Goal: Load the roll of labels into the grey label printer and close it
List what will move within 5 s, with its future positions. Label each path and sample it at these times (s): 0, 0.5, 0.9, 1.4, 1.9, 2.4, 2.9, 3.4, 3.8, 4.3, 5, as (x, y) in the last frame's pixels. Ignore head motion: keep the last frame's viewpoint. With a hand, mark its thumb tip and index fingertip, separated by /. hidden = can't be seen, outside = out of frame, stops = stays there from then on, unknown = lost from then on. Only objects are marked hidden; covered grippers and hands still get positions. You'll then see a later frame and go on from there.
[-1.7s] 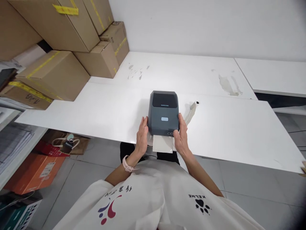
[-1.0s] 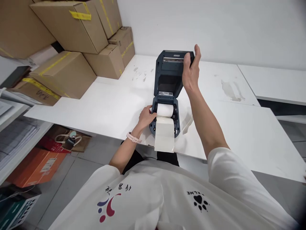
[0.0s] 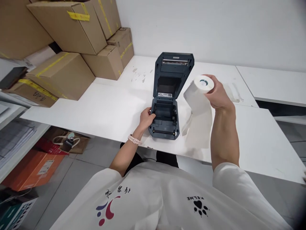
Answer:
grey label printer: (168, 96) (168, 96) (168, 97) (168, 96) (168, 96) (168, 95) (168, 94) (168, 95) (168, 97) (165, 116) (166, 116)
large wide label roll: (200, 88) (189, 96) stops
small narrow label roll: (197, 109) (197, 109) (197, 109) (170, 106) (163, 114) stops
left hand: (154, 116)/(155, 109) (154, 116)/(155, 110) (153, 116)/(155, 110) (154, 116)/(155, 109) (154, 116)/(155, 109) (158, 114)/(154, 107) (159, 114)/(154, 106) (161, 117)/(154, 108) (162, 137)/(150, 121) (160, 120)/(152, 111) (159, 139)/(159, 149)
right hand: (194, 94)/(198, 77) (186, 99)/(191, 90) (201, 110)/(201, 102) (170, 110)/(164, 104) (161, 123)/(158, 120) (162, 135)/(158, 130) (161, 138)/(158, 131) (167, 142)/(163, 128) (206, 46)/(181, 50) (172, 124)/(169, 115) (174, 125)/(169, 122)

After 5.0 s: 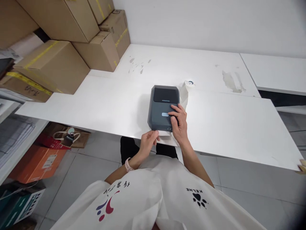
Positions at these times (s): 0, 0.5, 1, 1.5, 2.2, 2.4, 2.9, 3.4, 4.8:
grey label printer: (164, 109) (163, 109) (165, 105) (166, 88) stops
large wide label roll: (189, 86) (189, 86) (189, 86) (189, 86) (189, 86) (189, 86) (189, 87) hidden (163, 104)
small narrow label roll: (162, 107) (162, 107) (162, 107) (162, 107) (199, 108) (198, 110) (194, 109) stops
left hand: (158, 133)/(158, 142) (152, 126)/(153, 138) (151, 108)/(148, 103) (154, 109)/(151, 96) (151, 109)/(148, 95) (151, 109)/(148, 95) (151, 109)/(149, 94) (151, 109)/(148, 95) (152, 107)/(151, 96)
right hand: (173, 118)/(168, 115) (164, 122)/(164, 117) (190, 94)/(198, 65) (181, 61)/(178, 52) (198, 113)/(192, 105) (196, 114)/(195, 108) (189, 95)/(191, 84) unknown

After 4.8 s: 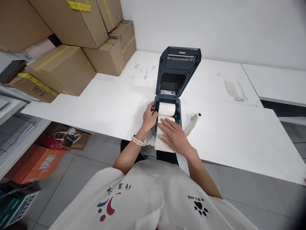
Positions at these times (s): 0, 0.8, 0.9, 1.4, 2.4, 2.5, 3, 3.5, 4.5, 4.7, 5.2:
grey label printer: (172, 92) (170, 109) (169, 114) (168, 114) (168, 114) (168, 114) (169, 114) (172, 95) stops
large wide label roll: (167, 109) (167, 109) (167, 109) (167, 109) (167, 109) (167, 109) (167, 109) (167, 109) (199, 95) (193, 98) (190, 100)
left hand: (156, 111)/(155, 101) (150, 119)/(146, 112) (149, 115)/(146, 110) (160, 119)/(155, 110) (159, 140)/(155, 147) (152, 133)/(151, 136) (151, 123)/(152, 111) (156, 113)/(155, 102) stops
right hand: (159, 135)/(156, 124) (206, 90)/(183, 86) (188, 111)/(180, 103) (175, 122)/(182, 111) (170, 119)/(185, 104) (170, 119)/(185, 103) (183, 124)/(187, 110) (186, 72)/(201, 54) (195, 101)/(198, 86) (189, 101)/(193, 92) (197, 121)/(194, 113)

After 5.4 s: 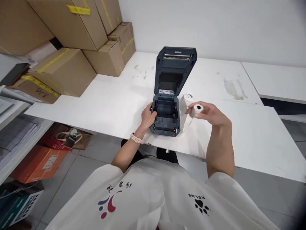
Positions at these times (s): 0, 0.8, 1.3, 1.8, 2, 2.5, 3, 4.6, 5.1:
grey label printer: (169, 93) (169, 92) (169, 92) (169, 92) (169, 91) (168, 93) (169, 97) (169, 112) (170, 112)
small narrow label roll: (197, 110) (165, 111) (163, 113) (164, 113) stops
left hand: (154, 113)/(155, 102) (155, 113)/(155, 102) (156, 112)/(154, 102) (158, 111)/(154, 102) (159, 111)/(154, 102) (160, 112)/(154, 105) (150, 115)/(151, 112) (155, 132)/(156, 138) (163, 123)/(155, 113)
right hand: (190, 115)/(185, 108) (161, 140)/(156, 123) (165, 137)/(155, 133) (161, 142)/(155, 132) (161, 143)/(156, 134) (209, 37)/(200, 35) (213, 52)/(183, 65) (173, 116)/(188, 105) unknown

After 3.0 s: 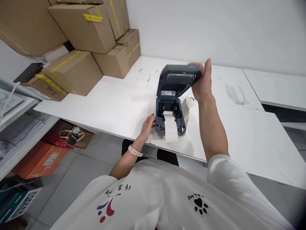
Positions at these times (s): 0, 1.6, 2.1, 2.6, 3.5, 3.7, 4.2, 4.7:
grey label printer: (173, 98) (172, 113) (173, 112) (173, 111) (174, 108) (177, 100) (178, 94) (178, 94)
small narrow label roll: (168, 114) (168, 114) (168, 114) (168, 114) (168, 114) (168, 114) (170, 111) (196, 112)
left hand: (154, 114)/(154, 112) (158, 130)/(159, 137) (166, 122)/(158, 113) (165, 136)/(164, 145) (152, 119)/(153, 116) (161, 112)/(159, 106) (161, 112)/(160, 102) (159, 112)/(160, 103)
right hand: (215, 57)/(187, 68) (176, 116)/(190, 107) unknown

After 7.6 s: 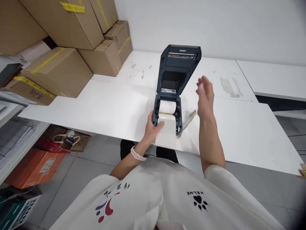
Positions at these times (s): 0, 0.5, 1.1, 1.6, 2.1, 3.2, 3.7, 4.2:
grey label printer: (172, 91) (171, 108) (170, 111) (171, 111) (169, 110) (170, 110) (172, 92) (172, 92)
left hand: (162, 119)/(154, 109) (149, 120)/(150, 115) (160, 117)/(153, 111) (166, 141)/(163, 149) (158, 134)/(156, 145) (149, 118)/(153, 110) (157, 110)/(155, 101) (156, 111)/(156, 103)
right hand: (200, 86)/(200, 74) (211, 84)/(188, 82) (176, 127)/(174, 116) (176, 127)/(172, 117) (170, 123)/(169, 118) (187, 126)/(189, 113) (188, 63)/(204, 43) (163, 112)/(162, 101)

